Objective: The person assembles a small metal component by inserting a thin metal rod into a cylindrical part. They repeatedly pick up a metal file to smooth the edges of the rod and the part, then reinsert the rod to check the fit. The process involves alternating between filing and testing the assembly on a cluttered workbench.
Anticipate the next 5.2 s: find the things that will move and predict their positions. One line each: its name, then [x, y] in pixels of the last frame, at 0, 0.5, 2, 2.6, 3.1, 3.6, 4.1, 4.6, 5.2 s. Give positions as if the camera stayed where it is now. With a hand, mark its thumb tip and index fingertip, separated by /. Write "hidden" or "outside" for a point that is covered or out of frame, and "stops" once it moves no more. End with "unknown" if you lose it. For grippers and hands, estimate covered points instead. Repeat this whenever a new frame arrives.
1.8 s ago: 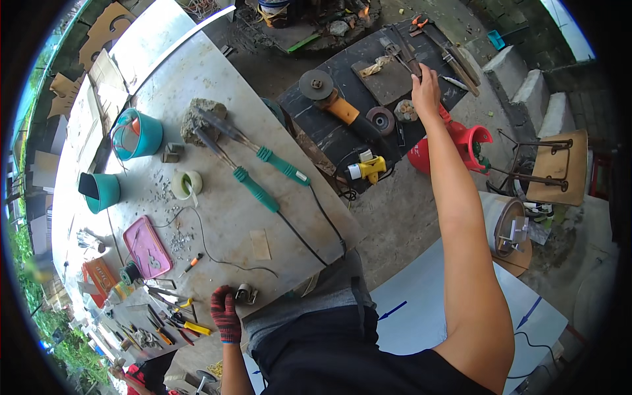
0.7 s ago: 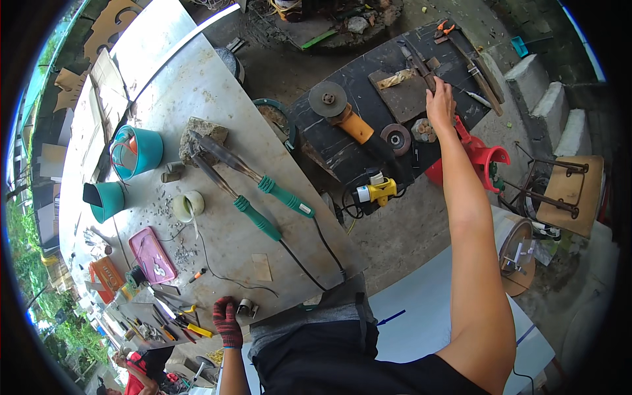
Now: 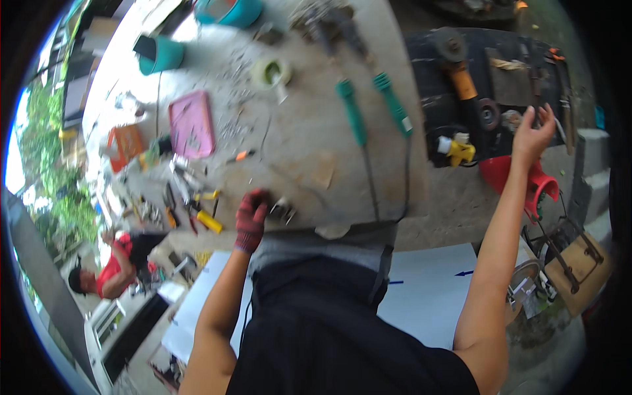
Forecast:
curved S-shaped metal part: [282, 210] [282, 210] [264, 290] [260, 294] [259, 291] [265, 280] [265, 276] [259, 279] [260, 270]
left hand: [265, 205]/[264, 192] [299, 220]/[285, 188] [289, 288]/[276, 270] [284, 287]/[264, 273] [284, 286]/[266, 273] [279, 286]/[257, 268] [277, 281]/[253, 266] [274, 279]/[246, 274] [275, 278]/[248, 262]
right hand: [529, 107]/[544, 104] [355, 232]/[356, 218] [260, 298]/[258, 295] [257, 304]/[253, 301] [262, 302]/[256, 301] [255, 306]/[244, 304] [264, 306]/[253, 303] [267, 305]/[256, 304] [264, 296]/[256, 291]

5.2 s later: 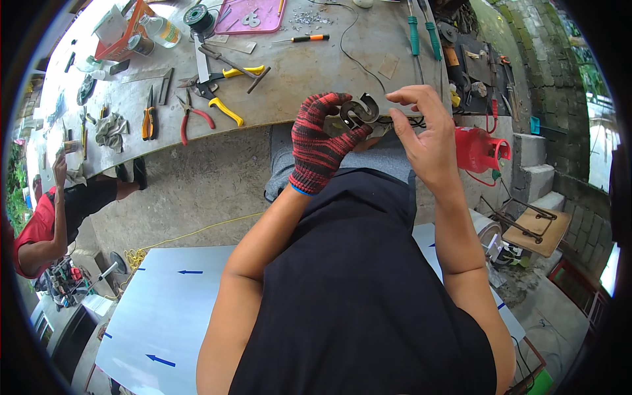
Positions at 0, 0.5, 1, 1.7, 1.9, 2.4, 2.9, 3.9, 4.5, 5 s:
curved S-shaped metal part: [359, 111] [357, 111] [357, 112] [352, 114] [351, 113] [340, 113] [333, 118] [294, 89] [301, 88] [303, 89]
left hand: [367, 132]/[345, 99] [368, 135]/[345, 98] [366, 135]/[342, 100] [355, 128]/[340, 103] [357, 128]/[338, 103] [354, 130]/[324, 102] [319, 136]/[317, 103] [293, 95]/[285, 82] [299, 96]/[291, 80] [301, 100]/[292, 82]
right hand: [396, 113]/[395, 99] [381, 111]/[379, 97] [381, 113]/[378, 99] [356, 138]/[358, 129] [354, 138]/[356, 127] [356, 119]/[356, 102] [349, 118]/[337, 100] [120, 313]/[97, 299] [306, 3]/outside [324, 4]/[327, 2]

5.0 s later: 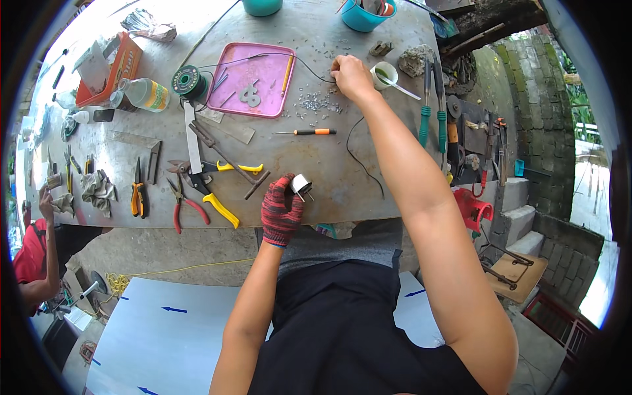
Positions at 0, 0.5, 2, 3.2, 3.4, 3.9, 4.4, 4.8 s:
curved S-shaped metal part: [301, 185] [301, 184] [304, 188] [305, 187] [305, 187] [305, 186] [303, 178] [340, 206]
left hand: [299, 196]/[291, 176] [300, 196]/[291, 176] [302, 200]/[294, 180] [305, 200]/[296, 181] [306, 201]/[296, 181] [303, 199]/[294, 180] [298, 187]/[291, 165] [327, 214]/[325, 187]
right hand: [334, 72]/[336, 69] [342, 94]/[343, 87] [340, 53]/[340, 51] [318, 63]/[321, 59] [293, 44]/[295, 41] [283, 42]/[288, 38] [355, 178]/[355, 172] [381, 236]/[381, 229]

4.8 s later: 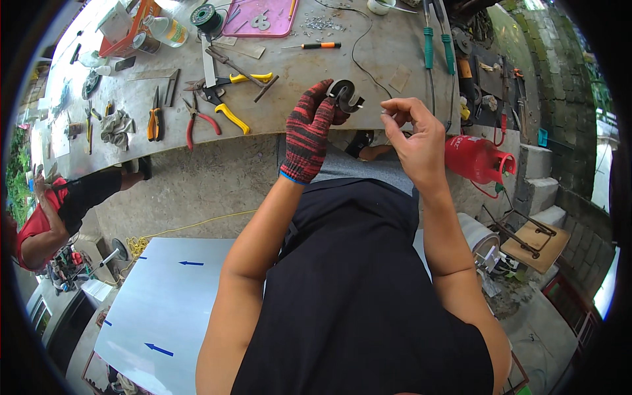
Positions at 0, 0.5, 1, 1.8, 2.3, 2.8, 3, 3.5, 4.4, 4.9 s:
curved S-shaped metal part: [344, 96] [350, 102] [353, 101] [360, 105] [354, 100] [323, 69] [326, 71] [314, 71] [268, 77] [271, 75]
left hand: [330, 101]/[329, 81] [338, 111]/[337, 83] [349, 111]/[338, 81] [357, 116]/[345, 83] [348, 115]/[334, 76] [321, 80]/[304, 46] [324, 78]/[309, 44] [309, 79]/[295, 46] [263, 82]/[250, 64] [267, 81]/[254, 63]
right hand: [387, 118]/[386, 110] [375, 117]/[372, 109] [387, 117]/[389, 111] [387, 126]/[391, 116] [401, 126]/[408, 118] [400, 124]/[405, 116] [400, 126]/[407, 118] [401, 108]/[403, 101] [392, 6]/[399, 9] [408, 8]/[409, 10]

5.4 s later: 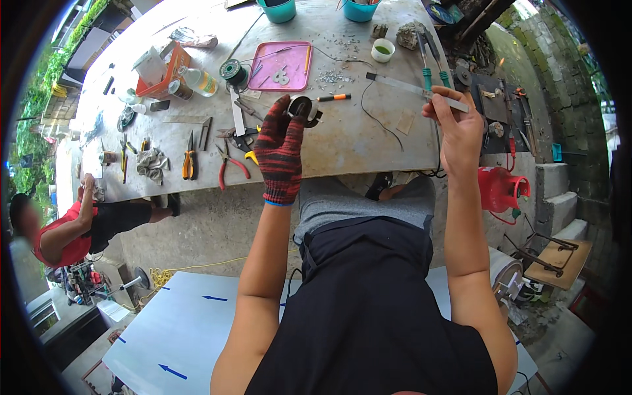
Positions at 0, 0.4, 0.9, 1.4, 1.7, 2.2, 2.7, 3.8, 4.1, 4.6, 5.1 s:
curved S-shaped metal part: [304, 111] [312, 118] [312, 123] [318, 125] [321, 127] [324, 128] [324, 127] [318, 122] [313, 140] [272, 188] [261, 187]
thin flat metal strip: [415, 91] [400, 139] [388, 150] [391, 151] [392, 151] [390, 155] [382, 157] [441, 106] [426, 90] [385, 88] [372, 77]
left hand: [301, 118]/[287, 98] [308, 126]/[291, 103] [309, 132]/[294, 107] [313, 132]/[299, 104] [317, 132]/[302, 102] [321, 134]/[305, 103] [320, 134]/[306, 104] [311, 128]/[301, 98] [306, 147]/[297, 120] [270, 195]/[256, 181] [260, 194]/[247, 181]
right hand: [435, 96]/[432, 90] [415, 151]/[418, 138] [407, 163]/[408, 151] [412, 163]/[406, 154] [417, 163]/[407, 156] [412, 166]/[402, 159] [403, 168]/[390, 162] [468, 123]/[467, 107] [450, 100]/[451, 84] [405, 88]/[403, 79] [389, 76]/[387, 69]

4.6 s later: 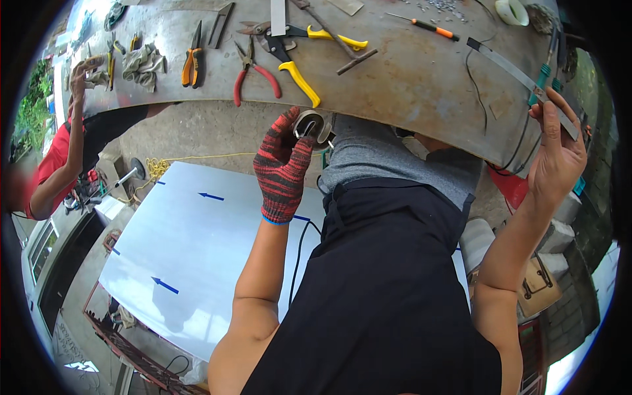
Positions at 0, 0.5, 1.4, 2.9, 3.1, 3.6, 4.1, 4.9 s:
curved S-shaped metal part: [313, 128] [297, 122] [311, 86] [444, 104] [453, 117] [459, 123] [453, 113] [436, 81]
thin flat metal strip: [523, 79] [511, 50] [527, 23] [564, 224] [559, 238] [536, 263] [529, 256] [587, 80]
left hand: [310, 139]/[291, 110] [295, 134]/[276, 107] [308, 100]/[284, 63] [436, 124]/[430, 41] [446, 137]/[443, 49] [451, 145]/[450, 56] [447, 136]/[442, 51] [427, 95]/[417, 26]
right hand: [549, 107]/[549, 90] [537, 72]/[535, 57] [531, 24]/[533, 24] [569, 238]/[579, 229] [561, 246]/[569, 248] [537, 268]/[544, 281] [527, 262]/[537, 274] unknown

